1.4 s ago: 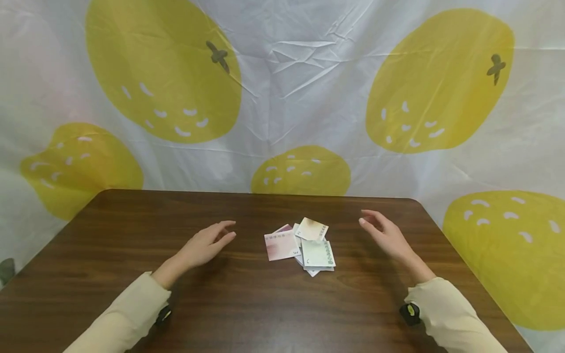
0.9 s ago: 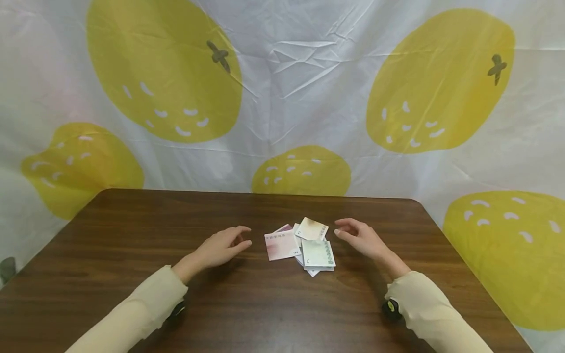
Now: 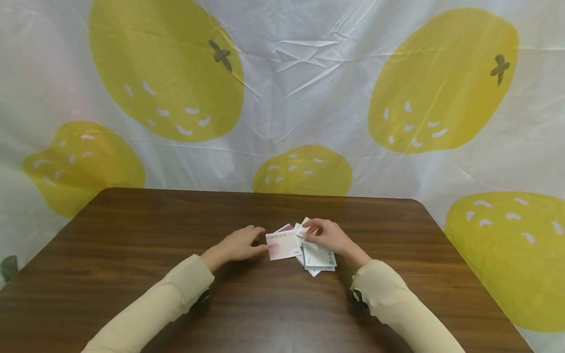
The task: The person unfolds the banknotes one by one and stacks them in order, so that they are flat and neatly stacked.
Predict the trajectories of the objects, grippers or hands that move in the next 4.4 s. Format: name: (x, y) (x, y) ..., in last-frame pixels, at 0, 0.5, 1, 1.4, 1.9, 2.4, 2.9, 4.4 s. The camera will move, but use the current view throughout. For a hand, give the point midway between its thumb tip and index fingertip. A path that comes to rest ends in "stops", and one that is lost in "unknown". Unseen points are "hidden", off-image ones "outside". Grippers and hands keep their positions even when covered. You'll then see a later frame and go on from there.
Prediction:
pink 100 banknote: (283, 244) (284, 244) (284, 245) (284, 245) (284, 245) (285, 236) (287, 235) (300, 255)
left hand: (271, 236) (274, 238) (275, 241) (276, 240) (276, 239) (274, 227) (277, 225) (290, 237)
right hand: (307, 229) (299, 234) (298, 235) (299, 232) (299, 227) (301, 220) (305, 220) (314, 243)

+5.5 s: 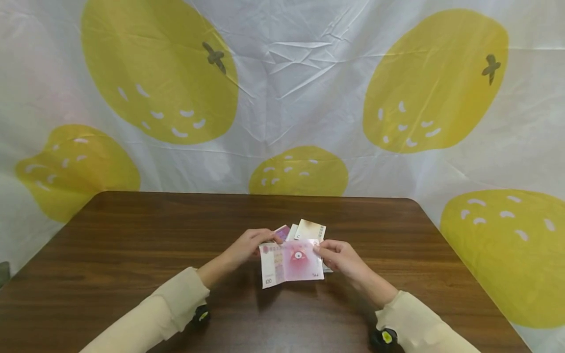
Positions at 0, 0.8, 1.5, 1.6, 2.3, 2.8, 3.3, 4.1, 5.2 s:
pink 100 banknote: (292, 262) (291, 276) (296, 294) (296, 295) (299, 303) stops
left hand: (281, 235) (277, 252) (275, 270) (275, 272) (274, 279) (274, 280) (274, 278) (284, 249) (303, 245)
right hand: (316, 247) (321, 254) (325, 270) (326, 272) (327, 280) (327, 283) (328, 281) (332, 245) (328, 247)

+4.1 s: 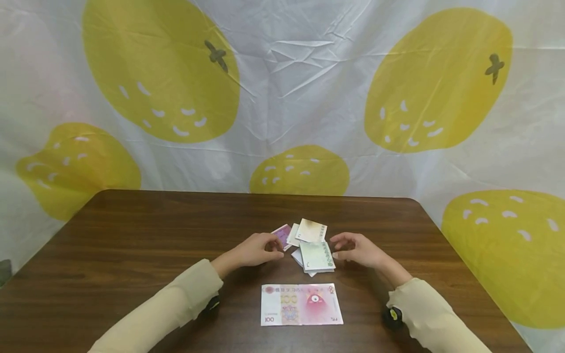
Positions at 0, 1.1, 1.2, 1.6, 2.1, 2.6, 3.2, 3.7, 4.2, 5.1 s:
green 50 banknote: (317, 255) (317, 257) (317, 257) (316, 258) (314, 252) (310, 237) (309, 238) (306, 248) (308, 259) (295, 269)
left hand: (286, 249) (304, 245) (305, 245) (303, 246) (300, 240) (296, 233) (292, 238) (296, 233) (299, 242) (285, 246)
right hand: (333, 245) (329, 247) (329, 246) (329, 247) (328, 242) (327, 231) (326, 232) (323, 240) (322, 247) (324, 251)

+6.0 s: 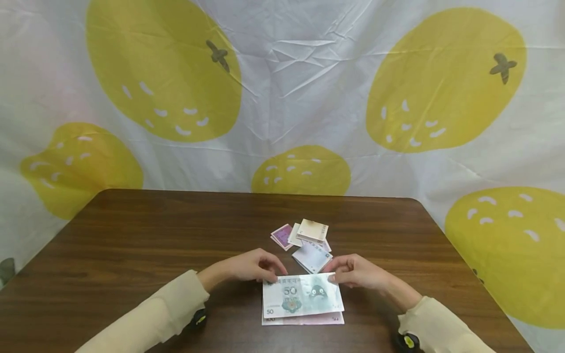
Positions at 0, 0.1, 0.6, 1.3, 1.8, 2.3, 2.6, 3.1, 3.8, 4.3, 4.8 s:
left hand: (285, 272) (284, 273) (282, 278) (280, 279) (281, 273) (280, 280) (279, 281) (284, 270) (291, 238) (298, 227) (300, 232)
right hand: (328, 272) (329, 273) (327, 278) (328, 282) (332, 269) (335, 280) (335, 281) (334, 260) (331, 229) (328, 225) (327, 232)

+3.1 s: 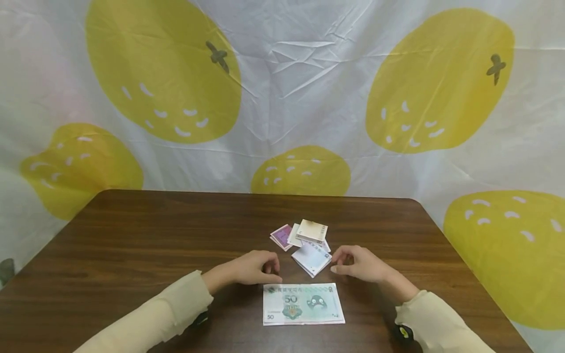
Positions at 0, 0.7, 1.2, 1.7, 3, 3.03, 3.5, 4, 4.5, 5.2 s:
tan 20 banknote: (313, 230) (313, 230) (312, 230) (310, 234) (304, 221) (304, 220) (304, 217) (304, 229) (304, 240) (305, 259)
left hand: (283, 270) (291, 238) (298, 227) (300, 232) (295, 223) (295, 223) (296, 227) (293, 225) (298, 225) (297, 240)
right hand: (333, 261) (330, 229) (327, 225) (326, 232) (320, 227) (320, 228) (318, 226) (319, 232) (320, 239) (320, 248)

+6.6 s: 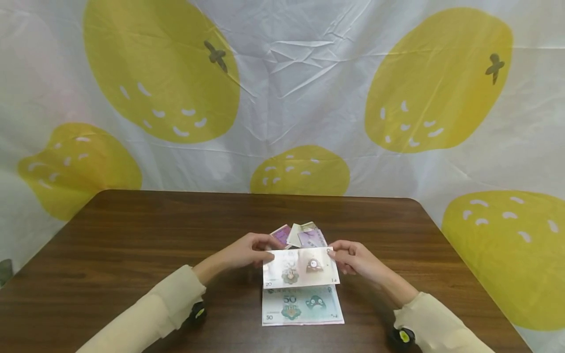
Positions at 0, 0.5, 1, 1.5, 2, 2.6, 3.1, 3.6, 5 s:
tan 20 banknote: (300, 268) (302, 281) (302, 292) (301, 298) stops
left hand: (283, 249) (282, 264) (282, 273) (280, 279) (279, 281) (278, 278) (288, 258) (295, 252) (297, 251)
right hand: (329, 249) (327, 258) (328, 268) (327, 275) (326, 278) (327, 274) (331, 253) stops

